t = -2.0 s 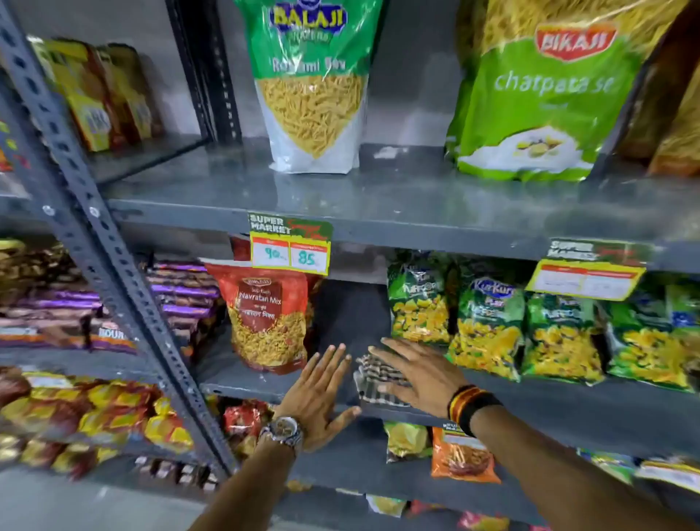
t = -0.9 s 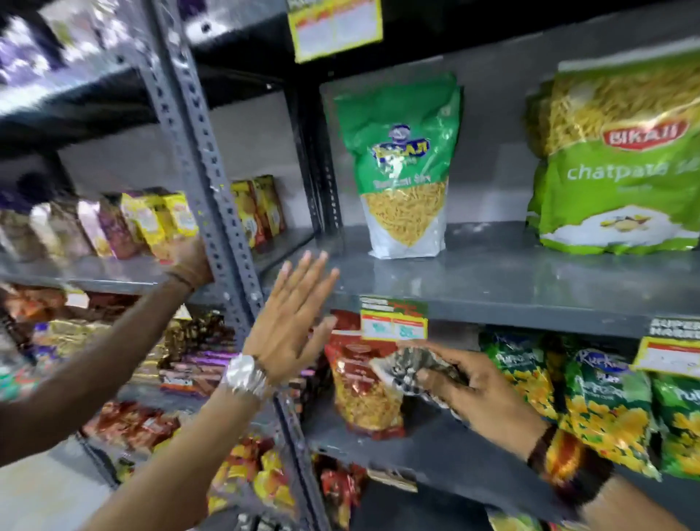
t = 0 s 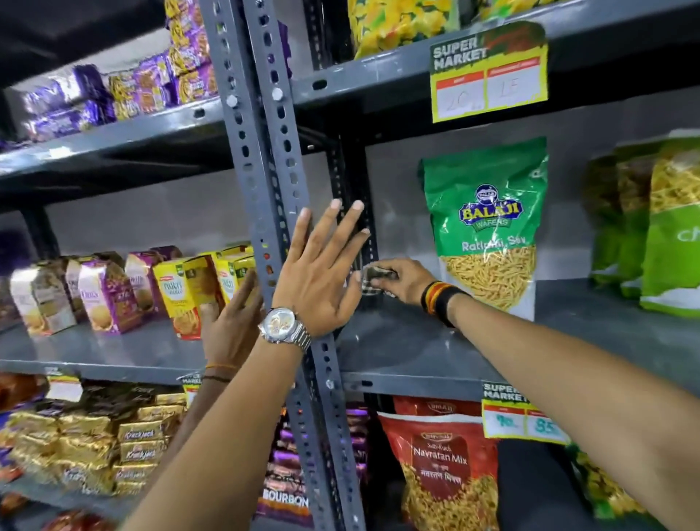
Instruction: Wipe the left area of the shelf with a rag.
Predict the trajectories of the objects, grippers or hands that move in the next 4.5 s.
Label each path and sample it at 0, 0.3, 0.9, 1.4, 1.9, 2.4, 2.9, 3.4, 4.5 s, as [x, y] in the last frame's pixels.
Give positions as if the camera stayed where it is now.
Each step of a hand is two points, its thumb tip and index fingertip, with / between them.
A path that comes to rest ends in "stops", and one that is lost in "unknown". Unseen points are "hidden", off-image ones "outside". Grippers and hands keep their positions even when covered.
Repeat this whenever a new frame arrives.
checkered rag: [375, 280] [374, 282] [374, 318] [367, 343] [387, 329] [410, 332] [409, 362] [370, 292] [428, 327]
right hand: [372, 284]/[367, 270] [372, 284]/[367, 280] [374, 320]/[359, 310] [370, 339]/[353, 330] [394, 328]/[377, 318] [418, 333]/[396, 319] [419, 361]/[396, 349] [372, 294]/[356, 287] [435, 326]/[409, 316]

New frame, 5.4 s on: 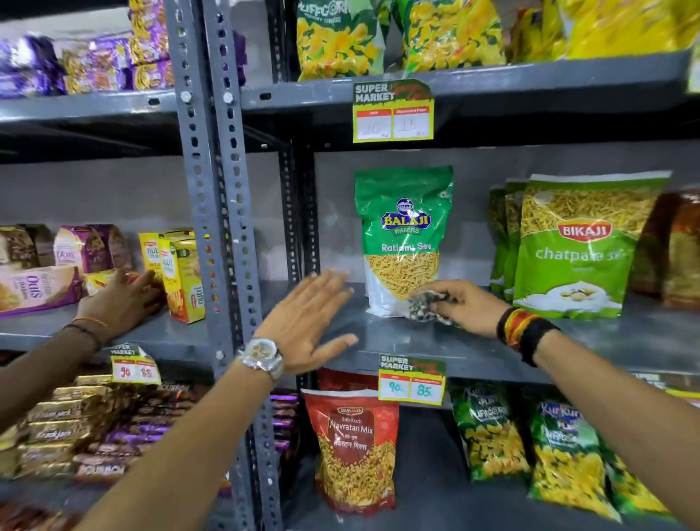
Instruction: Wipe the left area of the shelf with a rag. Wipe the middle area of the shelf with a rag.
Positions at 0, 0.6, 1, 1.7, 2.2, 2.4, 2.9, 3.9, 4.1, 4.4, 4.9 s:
checkered rag: [428, 307] [420, 342] [435, 352] [495, 329] [477, 290] [461, 273] [444, 286] [486, 344] [499, 322] [521, 349] [555, 302]
left hand: [353, 332]/[348, 288] [368, 352]/[350, 314] [371, 351]/[353, 314] [438, 359]/[423, 316] [447, 360]/[430, 319] [448, 360]/[430, 317] [441, 361]/[429, 318] [445, 361]/[426, 322] [444, 362]/[427, 321] [443, 362]/[429, 321] [541, 371]/[502, 320]
right hand: [431, 309]/[411, 297] [431, 338]/[408, 330] [459, 346]/[432, 339] [510, 331]/[484, 325] [487, 292]/[472, 281] [469, 273]/[458, 267] [451, 291]/[439, 285] [498, 344]/[475, 331] [505, 321]/[489, 308] [540, 351]/[513, 336] [569, 305]/[550, 291]

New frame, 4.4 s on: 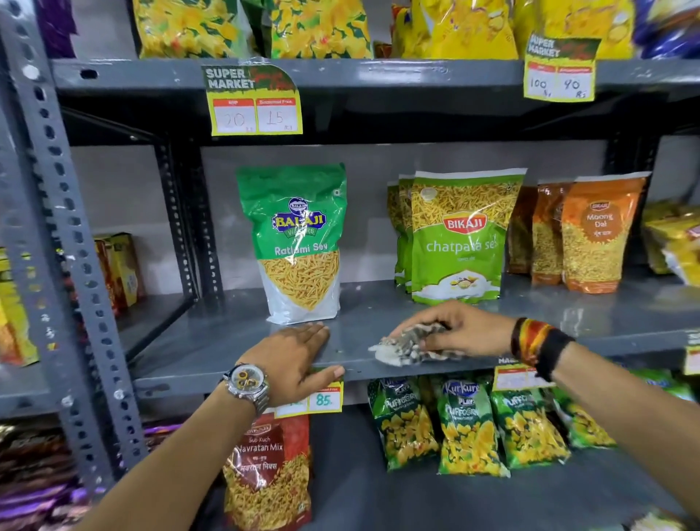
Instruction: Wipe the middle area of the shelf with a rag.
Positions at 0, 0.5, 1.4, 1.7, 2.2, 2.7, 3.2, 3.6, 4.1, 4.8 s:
checkered rag: [408, 345] [442, 293] [472, 321] [510, 307] [502, 312] [533, 301] [561, 305] [459, 314] [494, 302] [425, 307]
left hand: [338, 367]/[328, 325] [428, 362]/[397, 315] [435, 365]/[398, 321] [448, 364]/[407, 318] [486, 355]/[440, 316] [480, 356]/[441, 316] [497, 354]/[439, 316] [466, 355]/[425, 315] [472, 356]/[423, 315] [409, 356]/[377, 316]
right hand: [424, 344]/[401, 332] [453, 294]/[437, 283] [480, 324]/[463, 313] [516, 307]/[493, 296] [510, 314]/[489, 304] [542, 301]/[523, 292] [569, 304]/[548, 294] [467, 313]/[452, 305] [503, 301]/[487, 292] [437, 308]/[426, 295]

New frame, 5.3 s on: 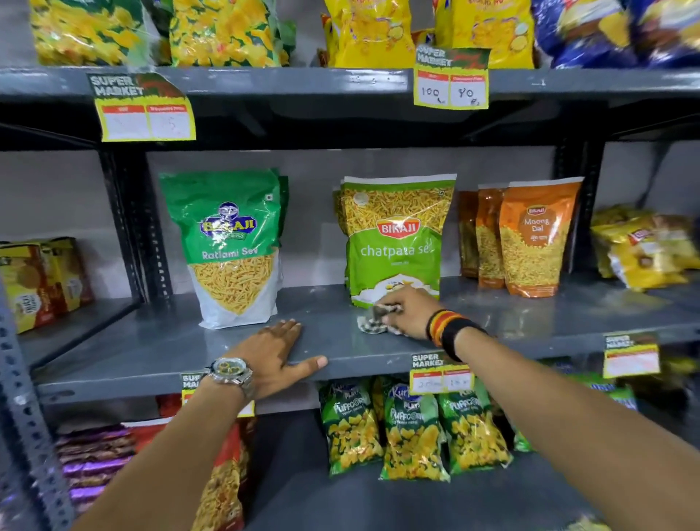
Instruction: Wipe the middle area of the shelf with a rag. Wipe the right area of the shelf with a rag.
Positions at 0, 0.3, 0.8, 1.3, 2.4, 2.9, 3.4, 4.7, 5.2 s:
checkered rag: [378, 319] [468, 305] [472, 286] [491, 329] [441, 262] [437, 281] [485, 290] [547, 303] [574, 312]
left hand: [323, 357]/[300, 320] [363, 351]/[338, 307] [455, 356]/[419, 315] [448, 356]/[418, 315] [473, 343]/[439, 312] [480, 342]/[441, 312] [475, 345]/[437, 315] [557, 341]/[493, 306] [552, 341]/[494, 306]
right hand: [386, 320]/[377, 313] [477, 306]/[469, 304] [479, 284]/[468, 274] [503, 327]/[480, 317] [447, 264]/[442, 257] [443, 283]/[430, 281] [492, 291]/[479, 284] [557, 301]/[536, 293] [587, 310]/[564, 303]

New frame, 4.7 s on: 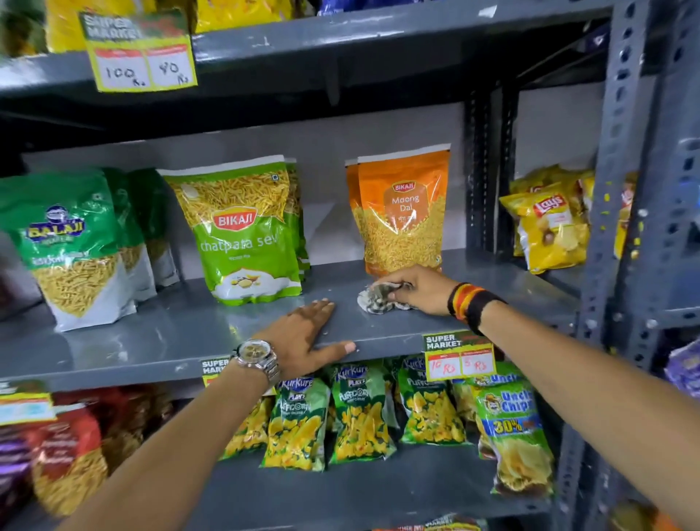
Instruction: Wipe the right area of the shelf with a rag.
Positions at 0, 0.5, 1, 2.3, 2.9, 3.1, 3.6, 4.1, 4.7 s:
checkered rag: [382, 297] [394, 308] [449, 296] [451, 252] [484, 287] [493, 258] [450, 278] [444, 290] [428, 271]
left hand: [351, 345]/[333, 300] [350, 344]/[332, 300] [394, 346]/[371, 297] [431, 334]/[415, 286] [410, 337]/[395, 290] [362, 340]/[354, 294] [343, 347]/[337, 300] stops
right hand: [390, 295]/[373, 286] [405, 307]/[387, 298] [465, 295]/[448, 287] [462, 255]/[447, 252] [487, 287]/[465, 275] [512, 258]/[491, 248] [463, 277]/[447, 267] [460, 285]/[436, 283] [434, 271]/[419, 259]

